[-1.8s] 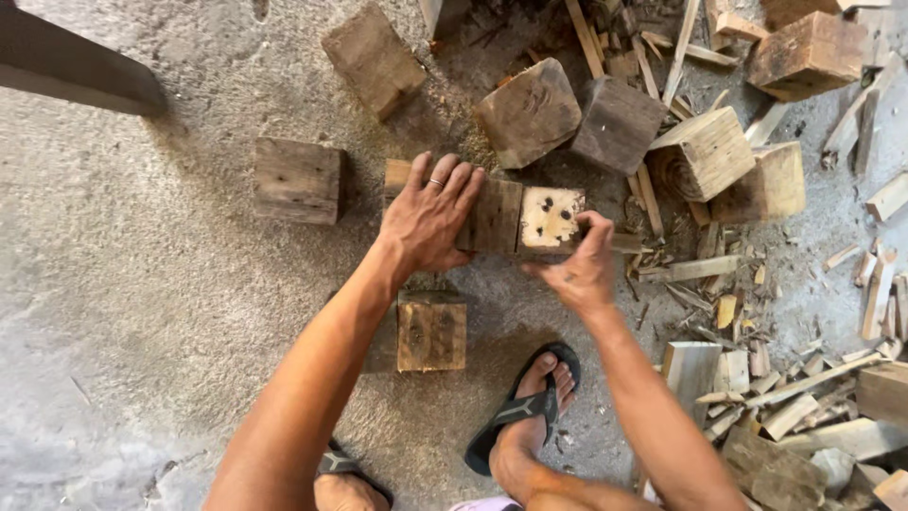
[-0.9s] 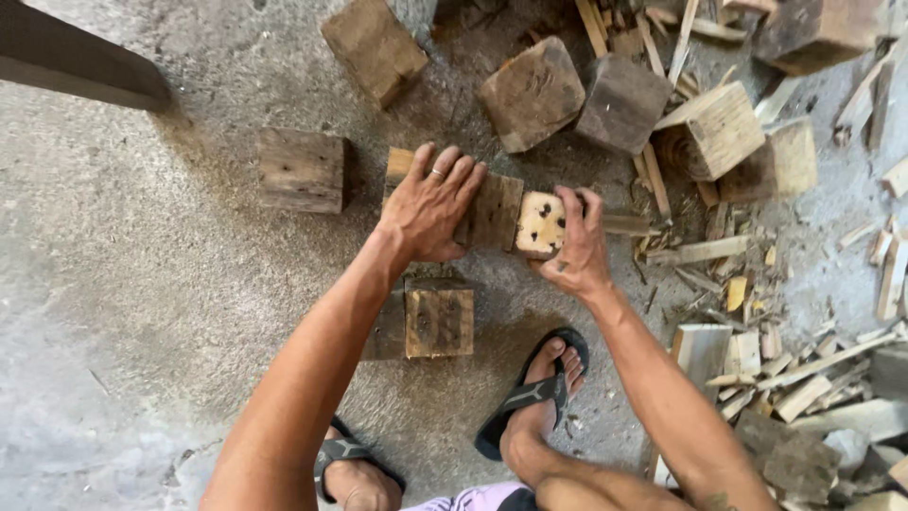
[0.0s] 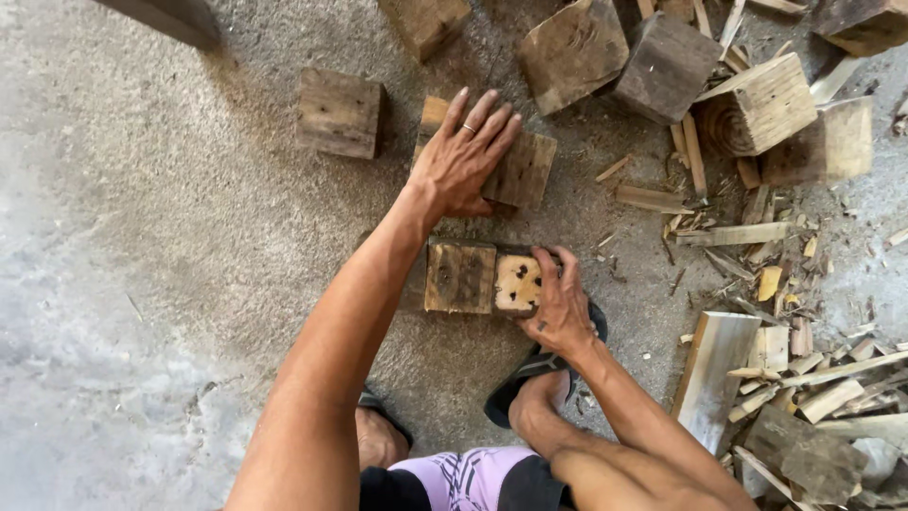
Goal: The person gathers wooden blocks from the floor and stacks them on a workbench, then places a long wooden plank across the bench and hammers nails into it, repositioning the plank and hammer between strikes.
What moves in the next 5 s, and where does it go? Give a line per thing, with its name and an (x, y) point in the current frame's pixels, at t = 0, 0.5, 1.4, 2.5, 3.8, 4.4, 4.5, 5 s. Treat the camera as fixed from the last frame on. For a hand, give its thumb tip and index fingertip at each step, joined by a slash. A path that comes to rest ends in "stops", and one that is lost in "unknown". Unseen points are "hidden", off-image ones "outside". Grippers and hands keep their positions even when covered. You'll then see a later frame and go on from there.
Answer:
wooden block with pale patchy ends: (518, 282) (556, 249) (577, 205) (539, 284) (572, 244) (570, 195) stops
left hand: (494, 221)/(517, 112) (485, 211)/(512, 117) (487, 205)/(515, 118) (483, 220)/(515, 119) (484, 205)/(509, 115) (463, 217)/(498, 102) (458, 221)/(483, 98) (460, 215)/(494, 117)
right hand: (516, 315)/(537, 248) (551, 286)/(579, 218) (588, 194)/(605, 165) (551, 284)/(595, 233) (570, 284)/(585, 207) (551, 239)/(601, 146) (541, 236)/(602, 148) (550, 223)/(603, 149)

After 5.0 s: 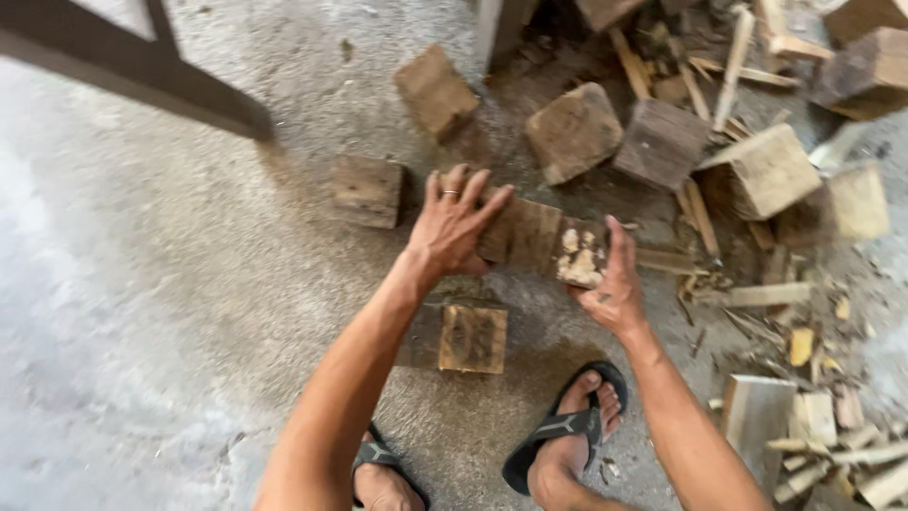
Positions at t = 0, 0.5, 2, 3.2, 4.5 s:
wooden block with pale patchy ends: (580, 253) (582, 249) (658, 329) (640, 328) (660, 223)
grey-brown wooden block: (367, 192) (367, 192) (586, 308) (548, 339) (628, 269)
left hand: (480, 274)/(508, 186) (476, 271)/(498, 157) (562, 343)/(590, 281) (568, 361)/(574, 316) (607, 316)/(638, 266)
right hand: (567, 282)/(614, 213) (566, 280)/(609, 210) (656, 360)/(699, 301) (642, 363)/(683, 298) (713, 273)/(756, 215)

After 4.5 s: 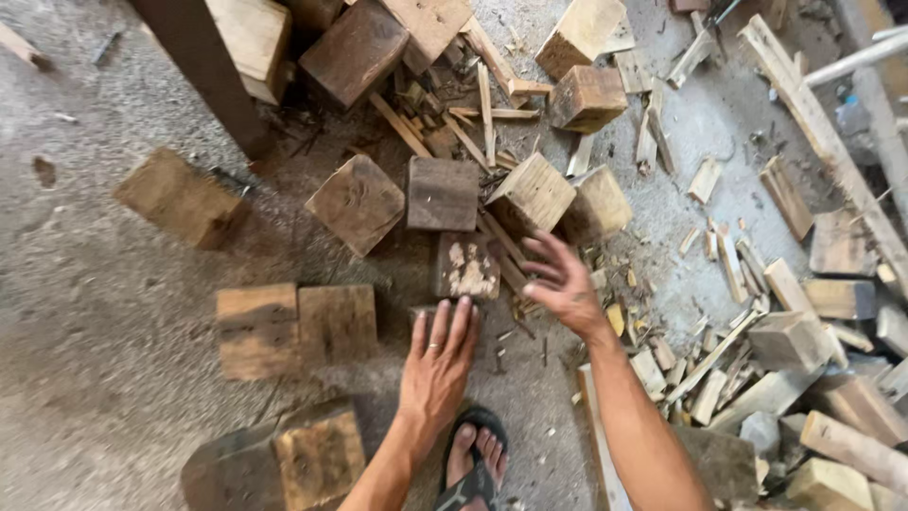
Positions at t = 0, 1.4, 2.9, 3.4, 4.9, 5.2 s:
grey-brown wooden block: (443, 329) (437, 319) (379, 375) stops
reddish-brown wooden block: (587, 98) (585, 232) (448, 459) (436, 426) (389, 410) (385, 419)
left hand: (457, 364)/(465, 307) (450, 359)/(465, 311) (338, 408)/(360, 358) outside/(288, 429) (314, 493)/(281, 400) (322, 494)/(287, 391)
right hand: (527, 292)/(540, 231) (613, 267)/(628, 214) (465, 508)/(457, 414) (452, 472)/(450, 392) (420, 442)/(416, 366) (425, 441)/(410, 359)

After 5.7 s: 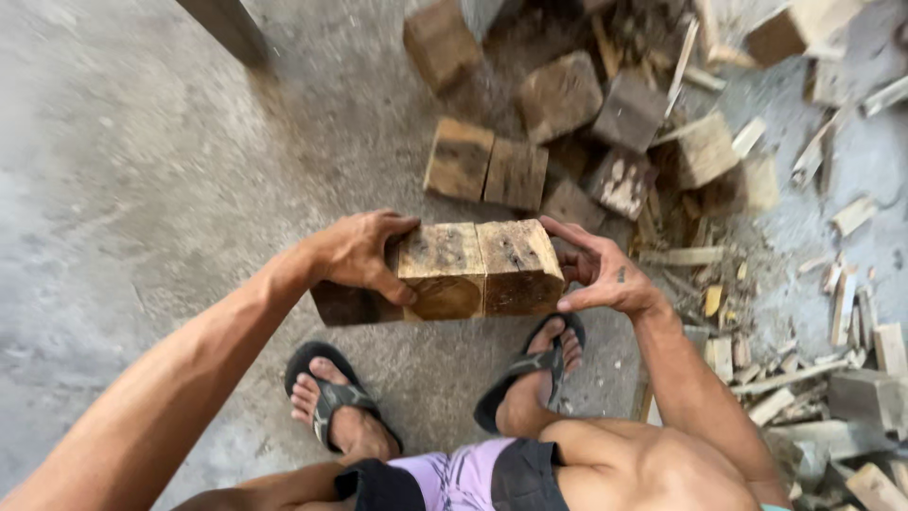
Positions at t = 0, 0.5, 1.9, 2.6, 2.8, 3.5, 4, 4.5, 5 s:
yellow-brown stained wooden block: (441, 270) (296, 226) hidden hidden hidden hidden hidden hidden hidden
dark grey wooden block: (356, 284) (110, 254) hidden hidden hidden hidden hidden hidden hidden
reddish-brown wooden block: (519, 265) (520, 213) hidden hidden hidden hidden hidden hidden hidden
left hand: (405, 305)/(416, 222) (292, 348)/(259, 146) unknown
right hand: (558, 309)/(535, 216) (572, 300)/(597, 118) unknown

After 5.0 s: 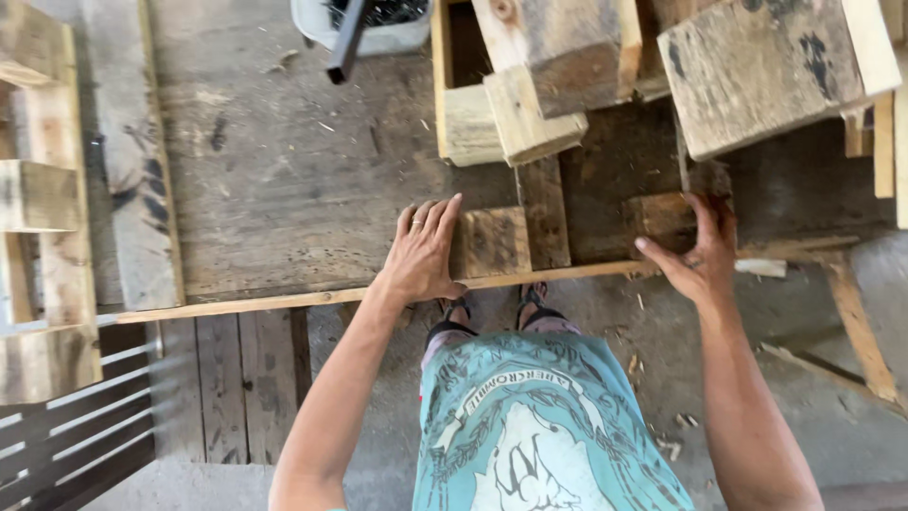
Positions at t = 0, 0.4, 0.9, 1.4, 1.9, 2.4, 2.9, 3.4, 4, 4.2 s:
dark grey wooden block: (423, 250) (372, 252) (367, 253) (367, 253) (367, 253) hidden hidden hidden hidden hidden
reddish-brown wooden block: (663, 223) (661, 223) (734, 211) (734, 211) hidden hidden hidden hidden hidden hidden
long pale wooden plank: hidden hidden outside outside outside outside outside outside outside (156, 189)
board with attached wooden blocks: (780, 64) (780, 64) outside outside outside stops
left hand: (460, 291)/(452, 196) (394, 290)/(379, 210) (561, 145)/(468, 85) (566, 95)/(479, 50) (418, 155)/(396, 131) (256, 139)/(215, 120) (301, 163)/(276, 147) (317, 177)/(292, 165) (244, 133)/(218, 125) (166, 229)/(186, 236)
right hand: (642, 243)/(691, 193) (642, 246)/(695, 195) (653, 153)/(824, 110) (627, 65)/(762, 7) (531, 171)/(511, 169) (310, 134)/(307, 128) outside outside outside (302, 237)/(275, 154)

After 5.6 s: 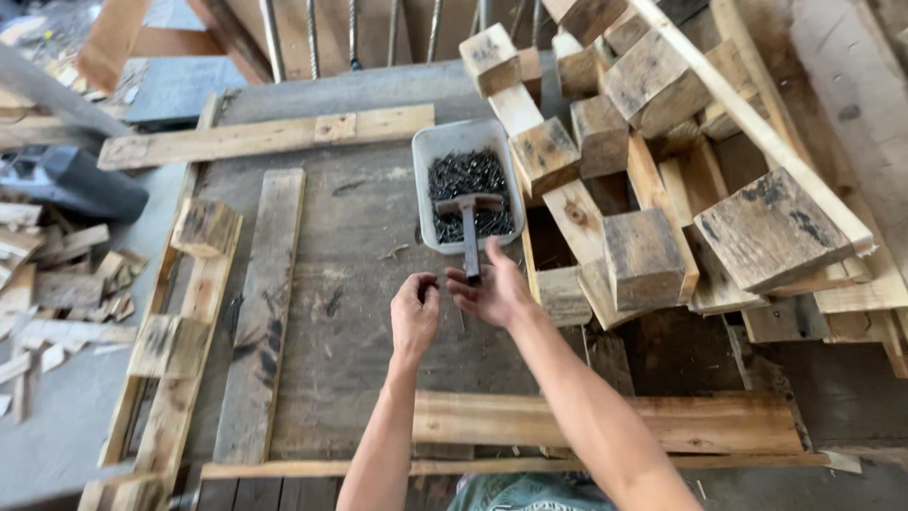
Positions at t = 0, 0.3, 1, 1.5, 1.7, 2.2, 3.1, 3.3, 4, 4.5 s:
claw hammer: (470, 230) (515, 225) (648, 473) outside outside outside outside outside (851, 478) outside
thin dark nail: (461, 319) (462, 320) (465, 323) (467, 328) (505, 374) (660, 422) (735, 425) (739, 427) (732, 427) (718, 426)
left hand: (430, 283)/(430, 274) (474, 282)/(475, 270) (466, 318)/(468, 307) (467, 336)/(473, 325) (504, 375)/(510, 348) (671, 433)/(664, 417) (743, 430)/(736, 417) (748, 435)/(743, 424) (742, 435)/(741, 425) (696, 460)/(691, 386)
right hand: (493, 235)/(455, 265) (527, 311)/(517, 282) outside/(643, 494) outside outside outside outside outside outside/(870, 487) outside

